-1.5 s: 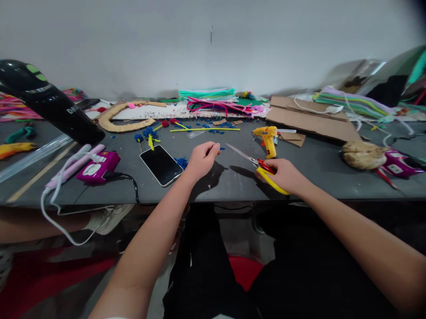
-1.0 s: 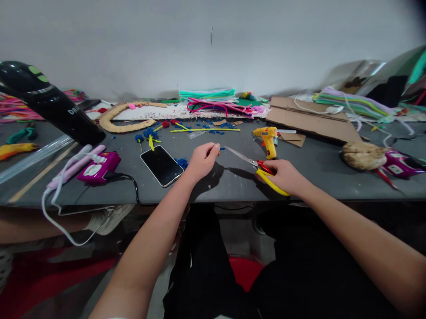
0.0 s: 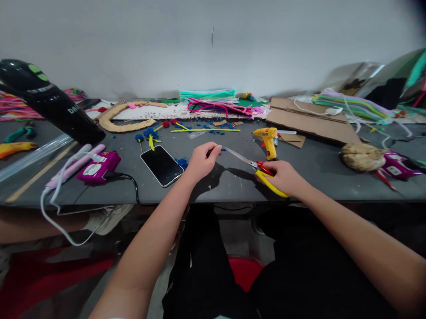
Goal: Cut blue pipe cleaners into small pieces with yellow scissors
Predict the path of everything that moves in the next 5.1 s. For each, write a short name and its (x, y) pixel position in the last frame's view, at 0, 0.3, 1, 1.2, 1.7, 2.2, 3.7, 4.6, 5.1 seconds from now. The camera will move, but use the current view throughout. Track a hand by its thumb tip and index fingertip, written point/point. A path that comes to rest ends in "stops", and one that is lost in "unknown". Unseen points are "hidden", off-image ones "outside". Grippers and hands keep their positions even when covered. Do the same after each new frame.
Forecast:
short blue pipe cleaner piece: (224, 150) (223, 150) (224, 150) (223, 150) (223, 150) (223, 150) (223, 149) (197, 150) (181, 155)
left hand: (222, 147)/(220, 156) (222, 148)/(220, 156) (222, 147)/(221, 155) (222, 148)/(221, 155) (222, 147)/(221, 155) (222, 147)/(221, 154) (222, 145)/(217, 157) (195, 146)/(188, 157) (182, 153)/(173, 159)

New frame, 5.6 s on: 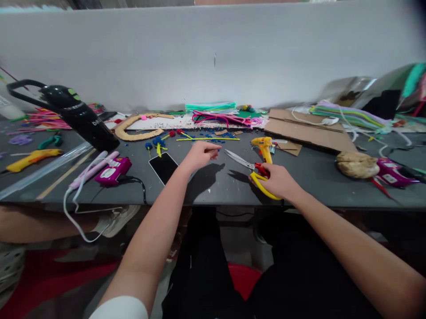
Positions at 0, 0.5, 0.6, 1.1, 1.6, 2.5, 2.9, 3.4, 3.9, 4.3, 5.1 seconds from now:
left hand: (220, 153)/(222, 150) (222, 150)/(219, 154) (223, 150)/(218, 156) (223, 149)/(218, 158) (223, 150)/(220, 158) (222, 150)/(219, 158) (222, 150)/(220, 157) (221, 151)/(219, 156) (222, 150)/(220, 156) (219, 151)/(217, 161) (219, 158)/(217, 165)

